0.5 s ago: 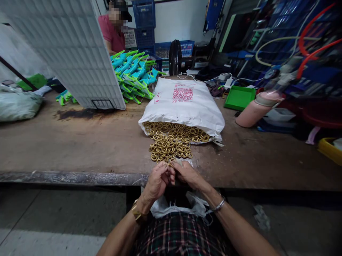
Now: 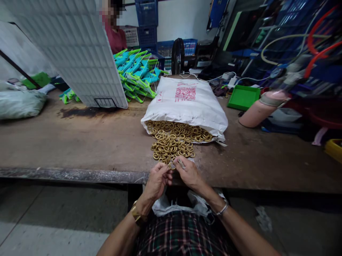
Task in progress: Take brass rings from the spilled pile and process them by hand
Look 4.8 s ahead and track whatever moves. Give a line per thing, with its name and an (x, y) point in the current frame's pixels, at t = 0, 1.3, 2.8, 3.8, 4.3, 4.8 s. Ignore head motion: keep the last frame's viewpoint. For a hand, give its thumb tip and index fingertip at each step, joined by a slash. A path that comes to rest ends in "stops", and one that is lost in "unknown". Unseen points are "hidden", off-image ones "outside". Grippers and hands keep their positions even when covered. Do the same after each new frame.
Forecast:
small knife with white wrapped handle: (180, 163) (180, 161) (176, 167) (171, 150) (177, 148) (190, 146)
handful of brass rings: (170, 166) (170, 167) (169, 167) (163, 179) (163, 176) (168, 161)
left hand: (169, 165)/(167, 169) (169, 164)/(171, 166) (169, 166)/(170, 172) (167, 169)/(167, 168) (165, 164)/(164, 168) (175, 158)/(173, 154)
right hand: (174, 161)/(175, 166) (171, 166)/(173, 164) (176, 169)/(174, 172) (173, 150)/(172, 150) (179, 149)/(175, 149) (182, 151)/(182, 151)

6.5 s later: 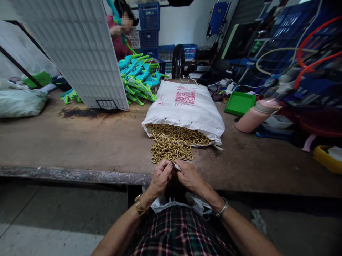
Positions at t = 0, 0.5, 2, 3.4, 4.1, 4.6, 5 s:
small knife with white wrapped handle: (177, 166) (177, 167) (186, 142) (180, 150) (166, 164) stops
handful of brass rings: (170, 166) (170, 165) (167, 177) hidden hidden hidden hidden
left hand: (172, 163)/(171, 171) (173, 165)/(170, 173) (171, 164)/(175, 174) (170, 166)/(168, 169) (164, 161)/(163, 169) stops
right hand: (180, 171)/(175, 171) (179, 171)/(174, 170) (186, 144)/(186, 144) (181, 155)/(176, 148) (168, 169)/(165, 159) (167, 166)/(165, 162) (167, 166)/(166, 163)

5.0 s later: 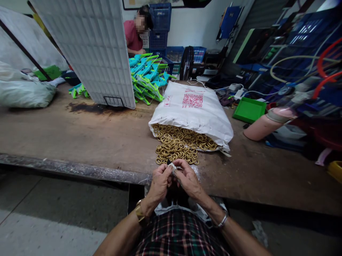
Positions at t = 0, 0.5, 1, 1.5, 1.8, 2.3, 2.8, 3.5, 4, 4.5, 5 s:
small knife with white wrapped handle: (172, 167) (172, 169) (171, 170) (170, 172) (171, 172) (170, 173) (165, 170) (165, 175) (169, 188) (170, 188) (182, 191)
left hand: (172, 165)/(170, 172) (169, 164)/(169, 170) (169, 166)/(170, 173) (169, 166)/(169, 174) (168, 164)/(167, 171) (167, 162)/(164, 168) (165, 163)/(161, 168) (161, 164)/(159, 171) (168, 183)/(174, 186) (172, 189)/(168, 203) (180, 181)/(181, 190)
right hand: (173, 169)/(172, 166) (173, 170)/(173, 166) (172, 171)/(172, 167) (171, 171)/(171, 167) (172, 170)/(173, 164) (177, 164)/(172, 167) (172, 173)/(166, 178) (172, 177)/(167, 184) (171, 199)/(170, 207) (172, 197)/(171, 203) (182, 193)/(179, 196)

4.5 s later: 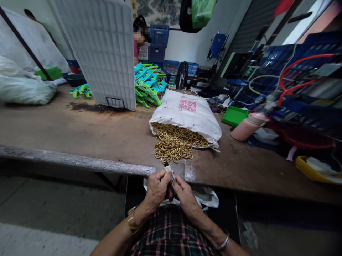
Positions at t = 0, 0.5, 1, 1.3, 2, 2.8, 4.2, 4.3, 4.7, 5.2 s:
small knife with white wrapped handle: (169, 173) (179, 174) (178, 171) (178, 171) (193, 154) (195, 154) (187, 160) (188, 158) (179, 167) (177, 168)
handful of brass rings: hidden hidden hidden hidden (166, 171) (176, 160) (177, 166) (177, 165) (176, 163) (174, 165)
left hand: (171, 172)/(168, 185) (179, 164)/(178, 174) (179, 161)/(175, 168) (180, 163)/(176, 168) (173, 159)/(170, 163) (180, 159)/(179, 157) (178, 162)/(178, 169) (177, 161)/(177, 167) (176, 161)/(174, 168) (176, 162)/(174, 170)
right hand: (172, 180)/(169, 187) (180, 176)/(177, 180) (178, 171)/(176, 174) (179, 167)/(172, 169) (189, 154)/(190, 157) (188, 157)/(190, 159) (181, 160)/(181, 164) (183, 159)/(181, 162) (182, 170)/(177, 169) (181, 172)/(176, 171)

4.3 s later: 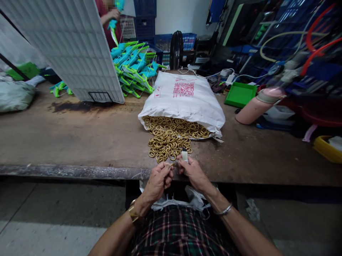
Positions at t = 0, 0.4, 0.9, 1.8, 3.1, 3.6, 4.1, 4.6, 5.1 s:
small knife with white wrapped handle: (185, 156) (175, 167) (173, 168) (178, 154) (179, 156) (179, 156) (176, 157) (172, 166) (171, 167)
handful of brass rings: (172, 166) (170, 166) (168, 168) (161, 176) (163, 164) (166, 163) (166, 164) (164, 166) (158, 171)
left hand: (170, 164)/(172, 169) (169, 164)/(169, 170) (169, 165)/(168, 173) (164, 164)/(165, 163) (170, 160)/(169, 163) (169, 161)/(169, 166) (167, 163)/(167, 168) (166, 162)/(165, 167) (166, 165)/(165, 171)
right hand: (179, 158)/(177, 160) (178, 171)/(172, 170) (178, 172)/(173, 170) (179, 156)/(178, 156) (171, 157)/(175, 164) (171, 158)/(174, 165) (171, 159)/(172, 165) (175, 168)/(171, 169) (174, 171)/(171, 168)

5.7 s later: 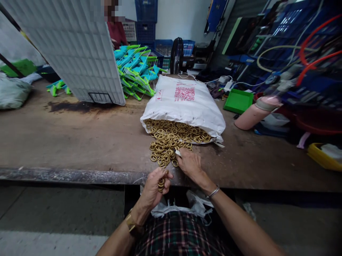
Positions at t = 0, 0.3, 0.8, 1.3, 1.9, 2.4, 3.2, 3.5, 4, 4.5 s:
small knife with white wrapped handle: (178, 153) (176, 152) (184, 152) (185, 158) (180, 159) (175, 167) (192, 157) (185, 164) (184, 164) (192, 162)
handful of brass rings: (161, 183) (162, 180) (164, 177) (169, 171) (171, 168) (169, 167) (161, 181) (159, 182) (164, 180) (171, 172)
left hand: (166, 168)/(167, 174) (165, 169)/(167, 170) (168, 163)/(167, 168) (175, 169)/(178, 169) (172, 166)/(172, 172) (169, 165)/(168, 171) (164, 167)/(165, 174) (164, 169)/(165, 166) (170, 170)/(169, 170) (180, 171)/(183, 167)
right hand: (179, 154)/(179, 154) (179, 155)/(179, 154) (184, 154)/(183, 155) (177, 162)/(177, 164) (173, 161)/(177, 168) (177, 170)/(173, 172) (190, 158)/(188, 160) (182, 165)/(182, 159) (185, 165)/(182, 166) (182, 164)/(181, 164)

